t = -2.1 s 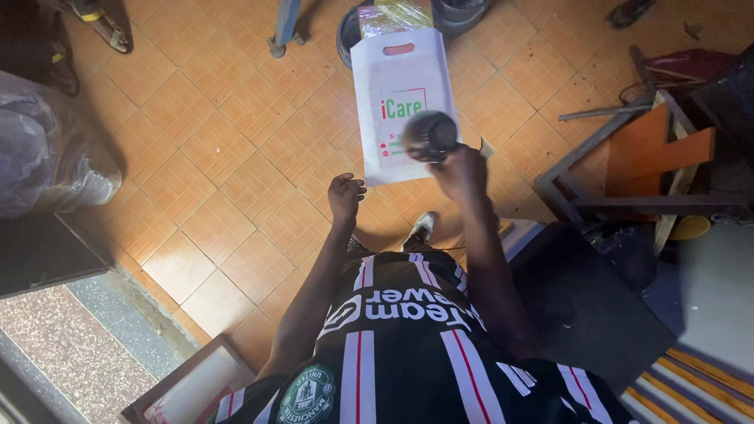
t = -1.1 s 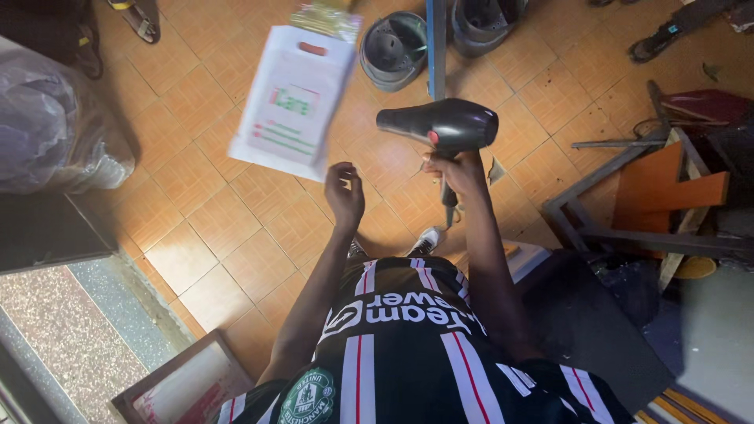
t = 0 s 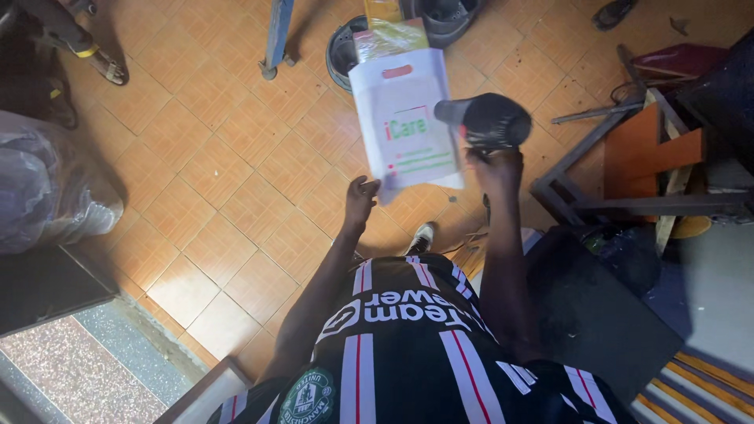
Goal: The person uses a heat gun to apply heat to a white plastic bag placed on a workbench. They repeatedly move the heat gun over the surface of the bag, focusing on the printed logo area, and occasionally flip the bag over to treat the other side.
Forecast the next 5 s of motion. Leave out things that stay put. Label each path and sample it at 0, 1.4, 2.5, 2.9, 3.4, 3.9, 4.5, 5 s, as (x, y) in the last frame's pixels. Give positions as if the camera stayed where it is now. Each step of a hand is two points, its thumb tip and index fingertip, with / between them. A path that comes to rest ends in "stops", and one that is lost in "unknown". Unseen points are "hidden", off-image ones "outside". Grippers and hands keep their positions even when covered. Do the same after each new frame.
black hair dryer: (491, 122) (422, 120) (430, 144) (439, 150) (401, 175) (423, 156) (403, 129) (403, 128)
white bag with iCare logo: (406, 124) (379, 128) (384, 128) (384, 129) (385, 129) (381, 131) (370, 132) (368, 134)
left hand: (380, 180)/(366, 178) (347, 185)/(343, 179) (353, 187)/(348, 180) (351, 190)/(349, 183) (354, 195)/(343, 185) (350, 195)/(339, 186) (336, 192)/(331, 188) (323, 190)/(317, 187)
right hand: (469, 150)/(475, 157) (426, 153)/(435, 148) (433, 173)/(443, 171) (441, 176)/(451, 177) (407, 197)/(424, 196) (420, 185)/(440, 193) (407, 156)/(420, 153) (406, 160)/(419, 160)

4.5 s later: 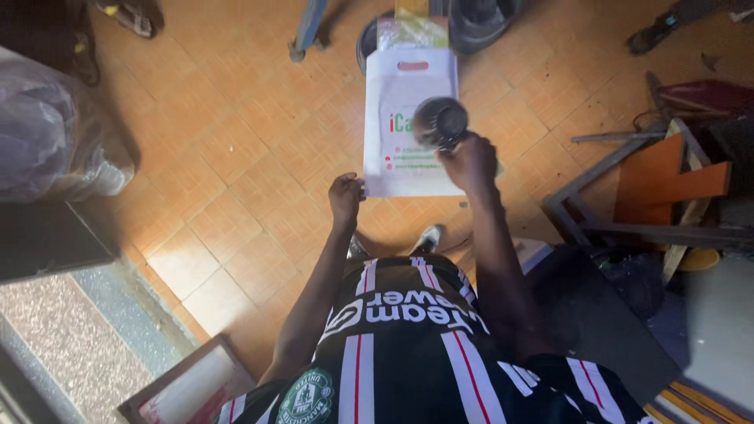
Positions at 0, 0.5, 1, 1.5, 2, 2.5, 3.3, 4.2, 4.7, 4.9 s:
black hair dryer: (439, 124) (439, 123) (432, 128) (442, 146) (491, 151) (476, 156) (447, 158) (444, 176) (407, 113) (405, 111)
white bag with iCare logo: (405, 122) (403, 125) (377, 122) (198, 56) outside hidden hidden hidden hidden hidden
white bag with iCare logo: hidden hidden hidden outside outside (416, 129) (397, 128) (399, 131) (394, 142) (392, 141)
left hand: (359, 180)/(354, 175) (346, 177)/(340, 173) (348, 171)/(344, 164) (396, 148)/(406, 150) (427, 166)/(428, 161) (374, 174)/(375, 172) (355, 172)/(358, 172) (356, 177)/(359, 176) stops
right hand: (440, 151)/(452, 150) (438, 154)/(451, 157) (434, 158)/(444, 152) (416, 173)/(421, 173) (458, 181)/(463, 180) (467, 182)/(485, 197) (448, 185)/(460, 186) (445, 201)/(463, 203) (413, 139)/(421, 137) (413, 140)/(423, 137)

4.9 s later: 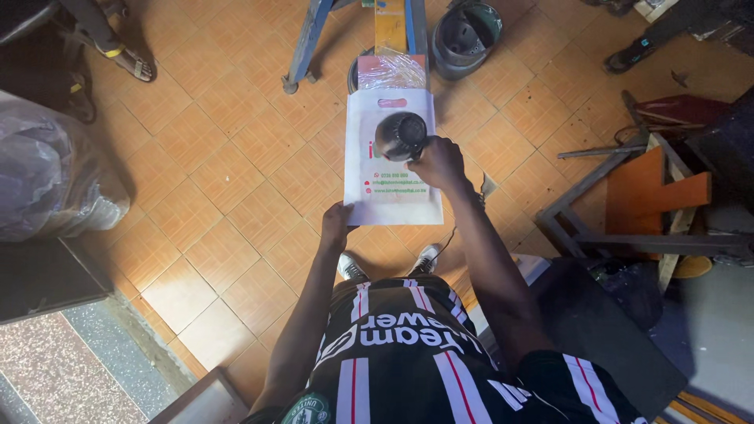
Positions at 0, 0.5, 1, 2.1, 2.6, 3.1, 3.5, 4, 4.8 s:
black hair dryer: (401, 137) (412, 141) (418, 133) (414, 135) (441, 135) (428, 167) (416, 185) (414, 192) (446, 163)
white bag with iCare logo: hidden hidden hidden (389, 159) (393, 157) (389, 156) (388, 155) (407, 152) (412, 154)
right hand: (409, 164)/(418, 160) (422, 169)/(428, 162) (428, 161)/(433, 157) (421, 162)/(429, 156) (448, 165)/(454, 161) (435, 190)/(444, 189) (421, 210)/(433, 209) (418, 213)/(430, 212) (444, 188)/(457, 198)

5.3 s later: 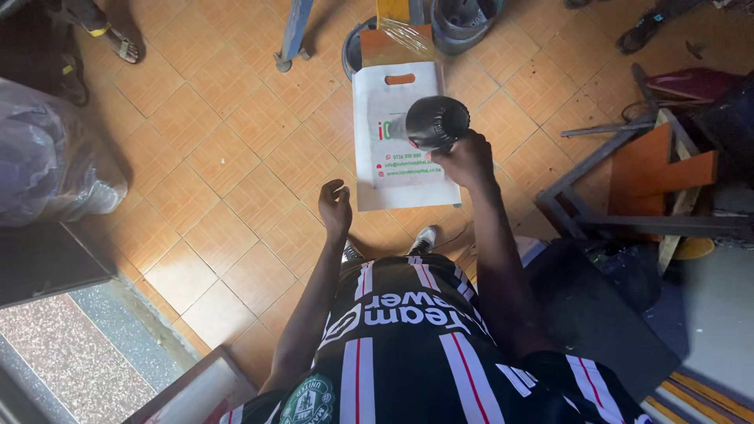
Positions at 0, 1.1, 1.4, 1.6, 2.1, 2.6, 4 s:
black hair dryer: (435, 122) (425, 124) (424, 126) (424, 124) (430, 135) (441, 144) (379, 111)
white bag with iCare logo: (398, 139) (387, 129) (389, 135) (389, 135) (378, 135) (216, 105) hidden
white bag with red marks: hidden hidden hidden hidden hidden outside (377, 142)
left hand: (345, 190)/(339, 181) (408, 180)/(395, 141) (383, 163)/(353, 136) (391, 186)/(370, 157) (381, 179)/(352, 149) (385, 172)/(384, 177) (338, 177)/(328, 171)
right hand: (434, 150)/(444, 150) (427, 148)/(439, 148) (424, 151)/(434, 153) (426, 150)/(438, 150) (425, 160)/(439, 163) (417, 171)/(427, 163) (391, 139)/(401, 137)

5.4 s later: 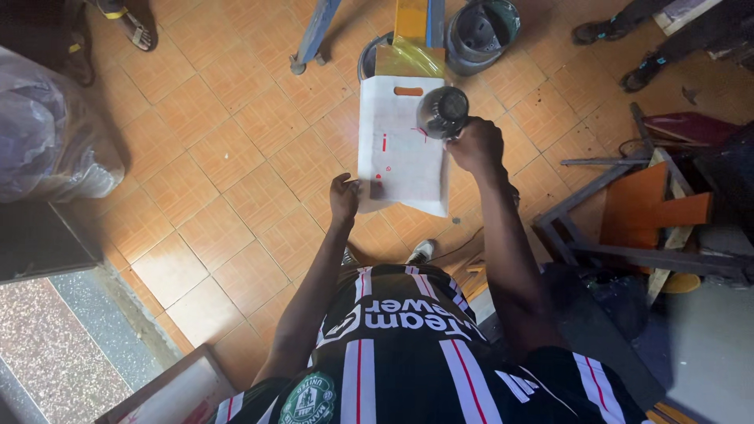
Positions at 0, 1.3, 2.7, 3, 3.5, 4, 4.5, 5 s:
black hair dryer: (443, 113) (420, 173) (428, 141) (436, 121) (465, 132) (446, 126) (390, 144) (416, 156)
white bag with red marks: (403, 146) (419, 139) (402, 146) (413, 149) (420, 146) (409, 144) (395, 118) (358, 136)
left hand: (357, 182)/(348, 174) (361, 186)/(352, 181) (371, 200)/(363, 191) (368, 197)/(362, 191) (368, 194)/(361, 189) (368, 193)/(362, 189) (347, 183)/(347, 182) (347, 175)/(343, 175)
right hand: (449, 142)/(457, 137) (429, 194)/(439, 195) (431, 166)/(442, 167) (440, 148)/(450, 146) (466, 162)/(474, 160) (446, 153)/(454, 152) (400, 166)/(408, 167) (406, 182)/(419, 174)

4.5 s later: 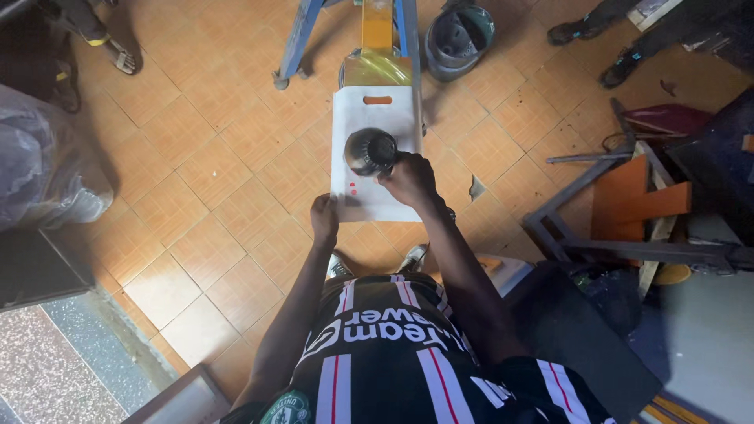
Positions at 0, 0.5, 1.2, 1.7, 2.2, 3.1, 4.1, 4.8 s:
black hair dryer: (370, 153) (397, 164) (419, 175) (439, 174) (410, 141) (396, 138) (435, 119) (446, 121)
white bag with red marks: (375, 127) (337, 147) (158, 56) outside hidden hidden hidden hidden
white bag with red marks: hidden hidden (644, 52) (644, 52) (644, 52) (395, 166) (399, 153) (410, 152)
left hand: (334, 194)/(334, 193) (331, 185)/(327, 186) (383, 174)/(385, 172) (400, 181)/(404, 179) (361, 190)/(351, 183) (356, 197)/(348, 185) (354, 193)/(348, 185) (365, 196)/(357, 187)
right hand: (382, 173)/(390, 174) (388, 190)/(402, 180) (396, 202)/(401, 197) (431, 199)/(437, 188) (415, 168)/(427, 167) (408, 164)/(418, 161) (442, 148)/(447, 144) (456, 150)/(460, 145)

